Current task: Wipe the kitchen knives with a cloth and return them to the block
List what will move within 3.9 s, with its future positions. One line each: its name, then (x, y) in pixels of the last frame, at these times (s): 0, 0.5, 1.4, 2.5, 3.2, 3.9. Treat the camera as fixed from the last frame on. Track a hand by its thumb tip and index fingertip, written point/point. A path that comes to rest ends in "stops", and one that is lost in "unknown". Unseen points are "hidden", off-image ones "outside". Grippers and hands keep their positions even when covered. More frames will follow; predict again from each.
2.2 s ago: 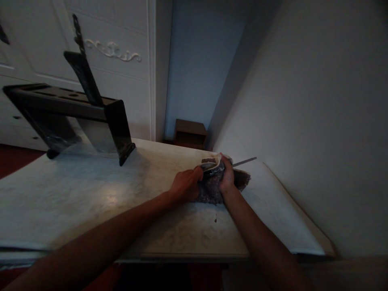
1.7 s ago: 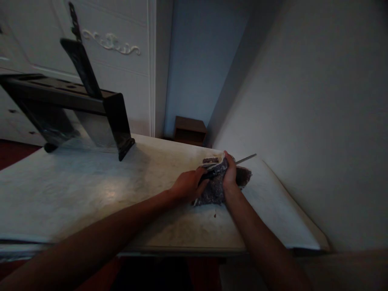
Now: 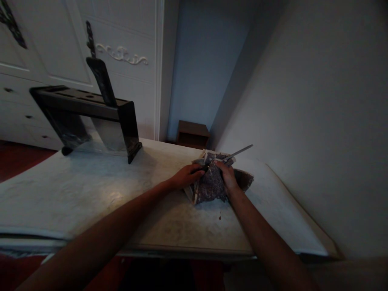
left hand: (205, 173)/(203, 176) (205, 173)/(203, 177) (204, 173)/(202, 177) (204, 173)/(203, 177) (197, 171)/(198, 168) (197, 172)/(197, 169)

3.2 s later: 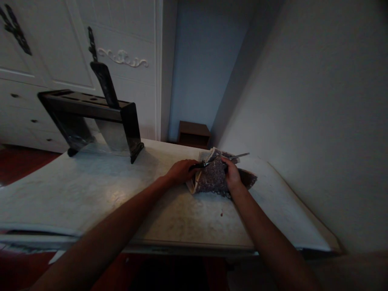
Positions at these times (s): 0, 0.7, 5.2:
honing steel with black handle: (217, 162) (217, 162) (209, 159)
gray-brown patterned cloth: (218, 175) (218, 175) (225, 173)
left hand: (198, 170)/(200, 166) (198, 170)/(199, 168) (189, 162)/(190, 160)
right hand: (220, 158)/(219, 158) (220, 159)/(220, 159) (234, 158)/(233, 156)

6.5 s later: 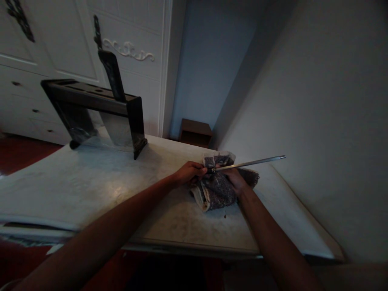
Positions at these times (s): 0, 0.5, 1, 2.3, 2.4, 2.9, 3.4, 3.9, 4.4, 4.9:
honing steel with black handle: (233, 167) (234, 167) (231, 167) (232, 162) (232, 162) (229, 156) (233, 163) (233, 159) (229, 156) (235, 162)
left hand: (210, 170)/(204, 178) (210, 171)/(202, 178) (209, 170)/(203, 176) (209, 168)/(203, 174) (209, 167)/(203, 174) (204, 165)/(202, 163) (203, 167)/(203, 162) (203, 166)/(204, 163) (203, 163)/(202, 166) (206, 165)/(203, 168)

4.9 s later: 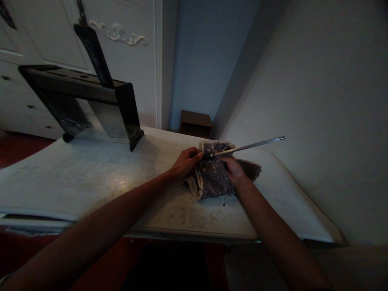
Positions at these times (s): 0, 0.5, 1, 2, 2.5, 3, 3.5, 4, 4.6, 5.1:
honing steel with black handle: (234, 150) (232, 149) (226, 143) (227, 143) (227, 145) (223, 144) (221, 144) (223, 142) (220, 133) (227, 136)
left hand: (204, 155)/(201, 158) (201, 154)/(200, 153) (199, 152)/(198, 150) (202, 159)/(204, 155) (200, 158)/(202, 152) (198, 160)/(197, 157) (198, 159)/(197, 155) (200, 154)/(203, 153) (203, 158)/(205, 149) (202, 168)/(210, 149)

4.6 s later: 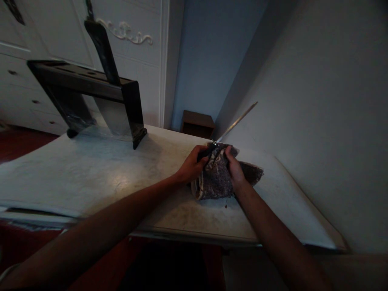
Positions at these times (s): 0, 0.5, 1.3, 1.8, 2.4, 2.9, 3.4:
honing steel with black handle: (224, 134) (232, 137) (239, 145) (233, 139) (237, 139) (236, 141) (235, 143)
gray-brown patterned cloth: (220, 176) (221, 176) (224, 175) (226, 174) (228, 173) (224, 175) (224, 175)
left hand: (206, 158)/(209, 150) (205, 168)/(213, 150) (211, 161)/(215, 159) (218, 171)/(214, 162) (216, 168)/(216, 171) (209, 169)/(215, 163) (214, 168)/(210, 162)

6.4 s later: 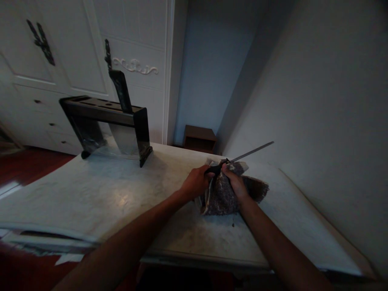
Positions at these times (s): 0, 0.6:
left hand: (211, 175)/(213, 173) (207, 160)/(207, 164)

